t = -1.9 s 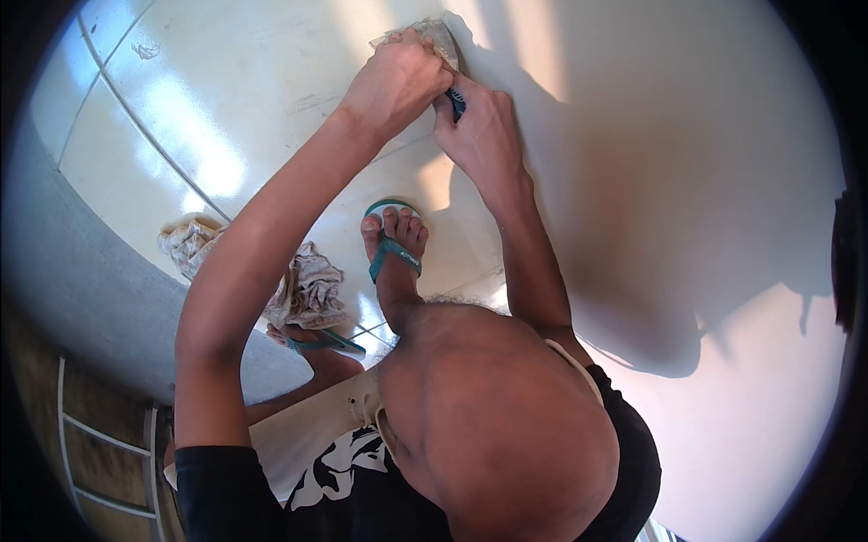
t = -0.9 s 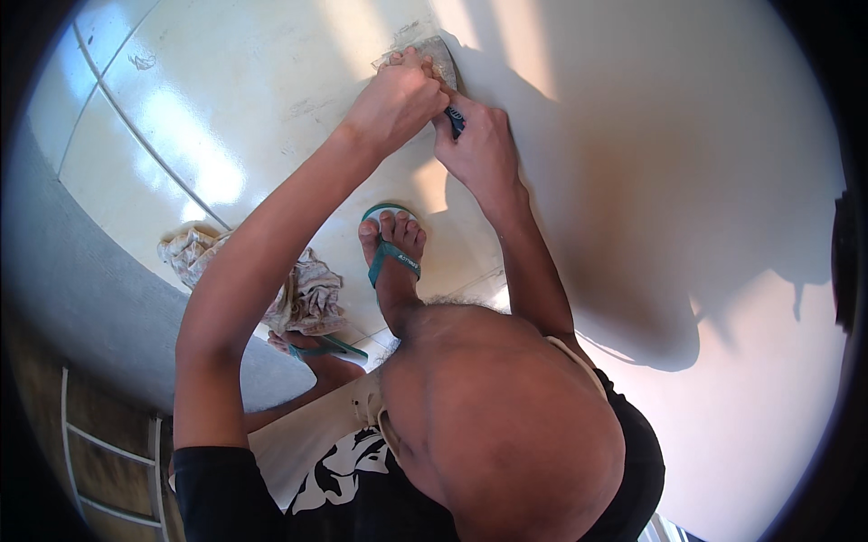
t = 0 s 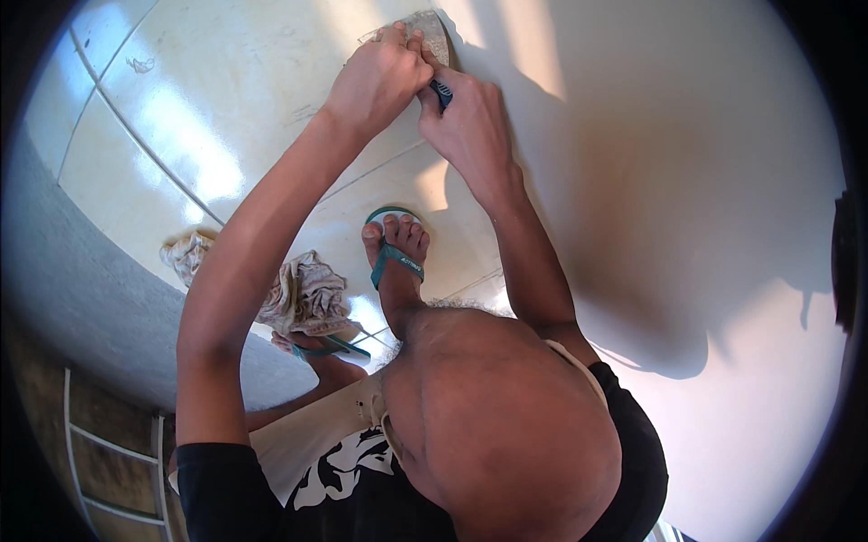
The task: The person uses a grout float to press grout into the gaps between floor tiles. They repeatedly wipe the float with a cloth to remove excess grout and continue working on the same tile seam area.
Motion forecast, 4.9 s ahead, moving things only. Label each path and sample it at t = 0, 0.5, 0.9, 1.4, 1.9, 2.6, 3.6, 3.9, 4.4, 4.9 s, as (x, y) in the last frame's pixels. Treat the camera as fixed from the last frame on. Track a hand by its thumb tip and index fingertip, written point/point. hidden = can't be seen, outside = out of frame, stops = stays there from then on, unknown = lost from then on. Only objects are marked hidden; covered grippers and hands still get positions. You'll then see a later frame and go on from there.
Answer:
metal scraper with black and red handle: (431, 65) (424, 56) (424, 63) (400, 21) (418, 41) (406, 56) (385, 103) (387, 124) (379, 211) (354, 141)
left hand: (390, 67)/(410, 34) (390, 54)/(397, 40) (387, 63)/(393, 49) (364, 29)/(371, 2) (376, 44)/(380, 42) (359, 60)/(376, 37) (360, 121)/(370, 78) (359, 127)/(368, 85) (344, 203)/(361, 166) (334, 137)/(347, 89)
right hand: (426, 89)/(425, 57) (421, 77)/(427, 76) (419, 87)/(420, 70) (399, 50)/(408, 50) (412, 62)/(417, 59) (396, 76)/(395, 61) (388, 139)/(386, 103) (386, 144)/(384, 110) (382, 210)/(388, 189) (347, 149)/(341, 143)

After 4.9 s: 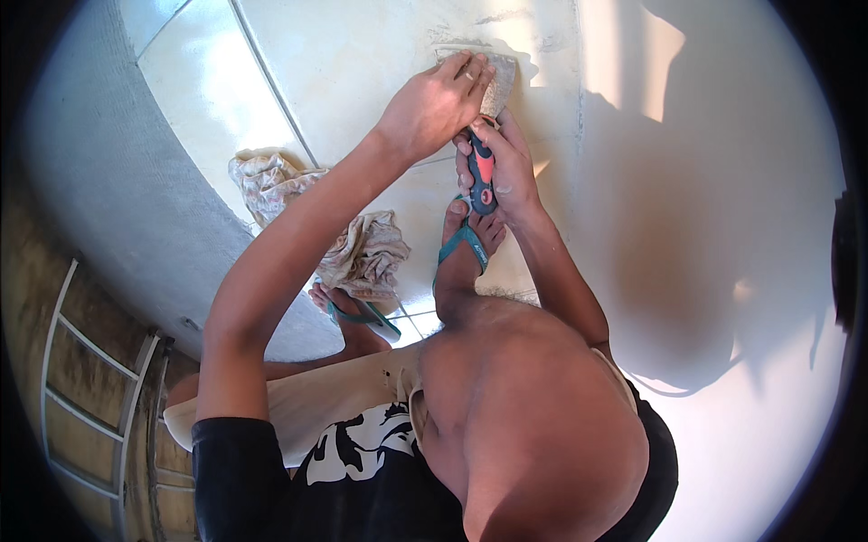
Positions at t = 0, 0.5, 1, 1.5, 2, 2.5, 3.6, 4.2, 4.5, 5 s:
metal scraper with black and red handle: (479, 122) (431, 185) (496, 173) (509, 168) (519, 152) (526, 159) (517, 141) (473, 140) (465, 136) (464, 102)
left hand: (457, 112)/(488, 74) (416, 178)/(443, 134) (481, 162)/(511, 124) (494, 152)/(529, 122) (504, 141)/(534, 113) (505, 142)/(530, 109) (494, 132)/(523, 98) (460, 122)/(481, 91) (453, 113)/(475, 83) (448, 84)/(471, 51)
right hand: (473, 126)/(466, 120) (423, 178)/(421, 172) (500, 158)/(485, 161) (515, 151)/(505, 162) (524, 138)/(513, 151) (530, 141)/(522, 158) (520, 129)/(515, 146) (472, 124)/(473, 143) (466, 118)/(460, 135) (459, 81)/(459, 103)

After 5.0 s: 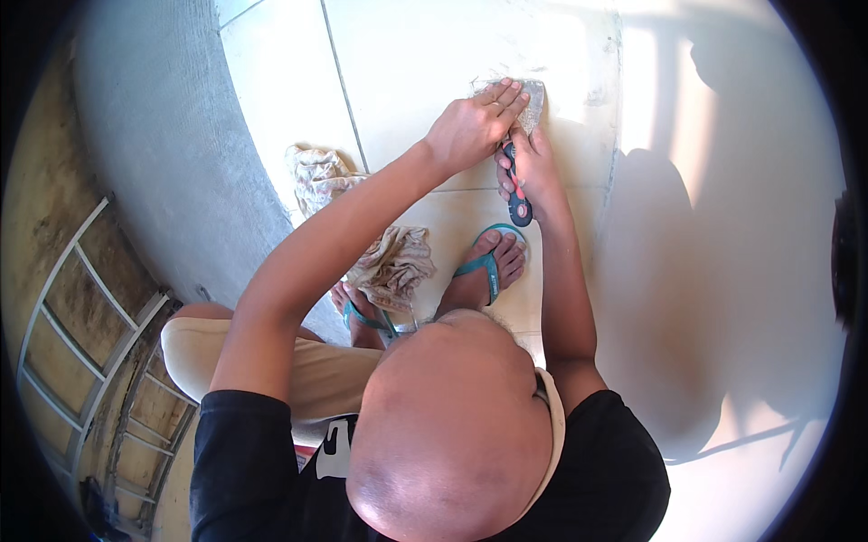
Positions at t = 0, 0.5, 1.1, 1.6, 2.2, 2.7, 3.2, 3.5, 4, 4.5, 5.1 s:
metal scraper with black and red handle: (510, 141) (502, 151) (525, 227) (527, 203) (541, 226) (534, 222) (541, 227) (546, 230) (550, 218) (542, 225) (546, 216)
left hand: (498, 122)/(524, 96) (488, 144)/(518, 115) (514, 216)/(546, 203) (520, 190)/(551, 174) (527, 221)/(559, 202) (524, 215)/(556, 199) (530, 219)/(563, 205) (536, 220)/(569, 208) (537, 209)/(571, 199) (535, 215)/(568, 207) (542, 211)/(572, 207)
right hand: (509, 121)/(505, 141) (485, 157)/(497, 139) (517, 241)/(548, 216) (518, 216)/(546, 191) (531, 243)/(558, 218) (525, 236)/(553, 212) (532, 241)/(560, 217) (538, 241)/(567, 219) (539, 234)/(569, 213) (532, 235)/(563, 218) (535, 227)/(568, 219)

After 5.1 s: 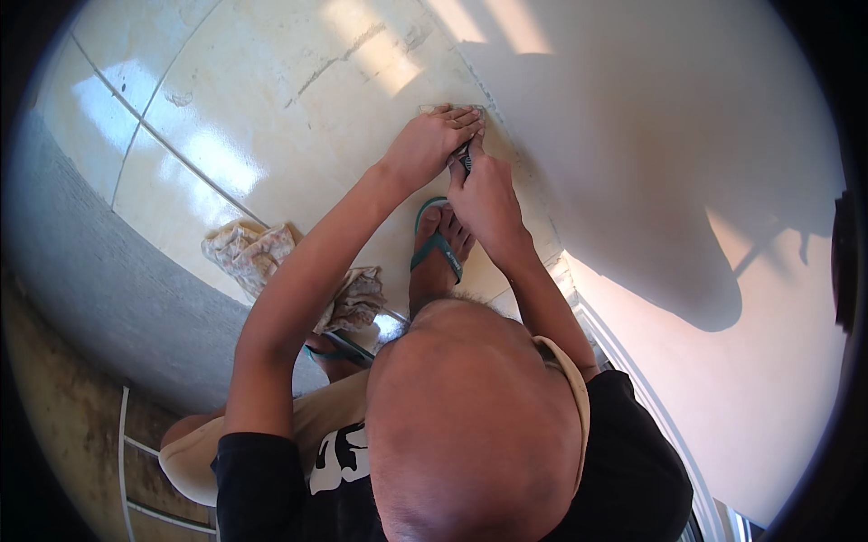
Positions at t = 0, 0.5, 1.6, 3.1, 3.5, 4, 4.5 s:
metal scraper with black and red handle: (461, 145) (462, 145) (390, 72) (427, 57) (440, 65) (426, 52) (441, 66)
left hand: (456, 143)/(481, 119) (457, 141)/(480, 118) (384, 78)/(407, 52) (413, 69)/(430, 34) (420, 64)/(438, 38) (412, 61)/(421, 38) (416, 65)/(421, 49)
right hand: (453, 162)/(484, 132) (453, 158)/(470, 138) (389, 98)/(400, 95) (426, 82)/(437, 57) (430, 82)/(441, 65) (423, 70)/(434, 66) (430, 77)/(438, 62)

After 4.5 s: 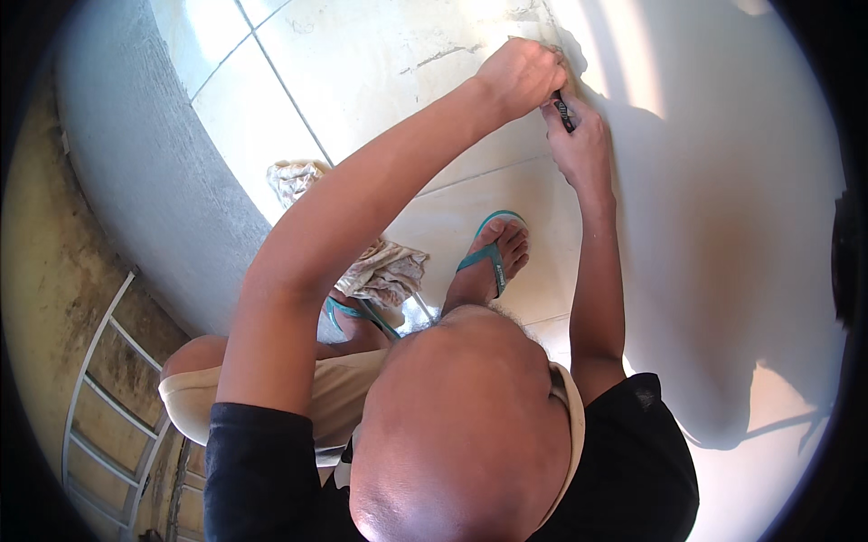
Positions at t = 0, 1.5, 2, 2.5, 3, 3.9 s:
metal scraper with black and red handle: (556, 92) (508, 89) (511, 89) (517, 92) (517, 80) (505, 87)
left hand: (533, 81)/(543, 68) (489, 88)/(523, 61) (490, 73)/(531, 51) (493, 83)/(533, 59) (499, 76)/(535, 55) (490, 79)/(522, 54)
right hand: (544, 99)/(555, 87) (513, 110)/(508, 93) (517, 107)/(513, 91) (523, 106)/(519, 91) (522, 98)/(519, 81) (512, 98)/(509, 83)

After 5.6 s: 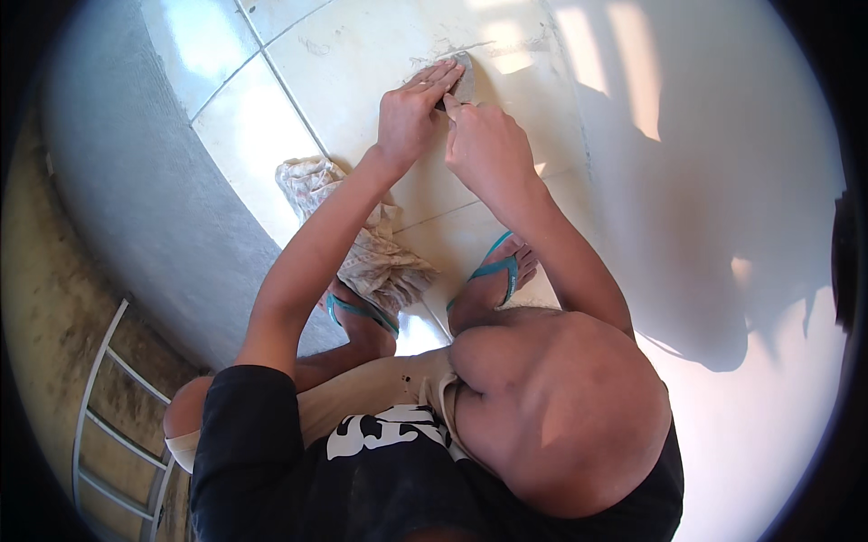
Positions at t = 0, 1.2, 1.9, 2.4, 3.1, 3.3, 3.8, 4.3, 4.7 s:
metal scraper with black and red handle: (448, 102) (487, 89) (507, 73) (509, 96) (498, 85) (502, 90) (487, 110) (500, 119) (553, 144)
left hand: (444, 101)/(465, 75) (475, 82)/(506, 60) (487, 63)/(520, 40) (490, 84)/(526, 64) (484, 75)/(515, 59) (487, 75)/(518, 60) (472, 100)/(504, 79) (483, 112)/(516, 90) (535, 139)/(560, 108)
right hand: (460, 140)/(456, 117) (507, 110)/(495, 91) (520, 99)/(513, 73) (523, 116)/(521, 98) (506, 105)/(505, 90) (511, 112)/(509, 88) (499, 123)/(496, 107) (514, 141)/(512, 123) (556, 158)/(558, 134)

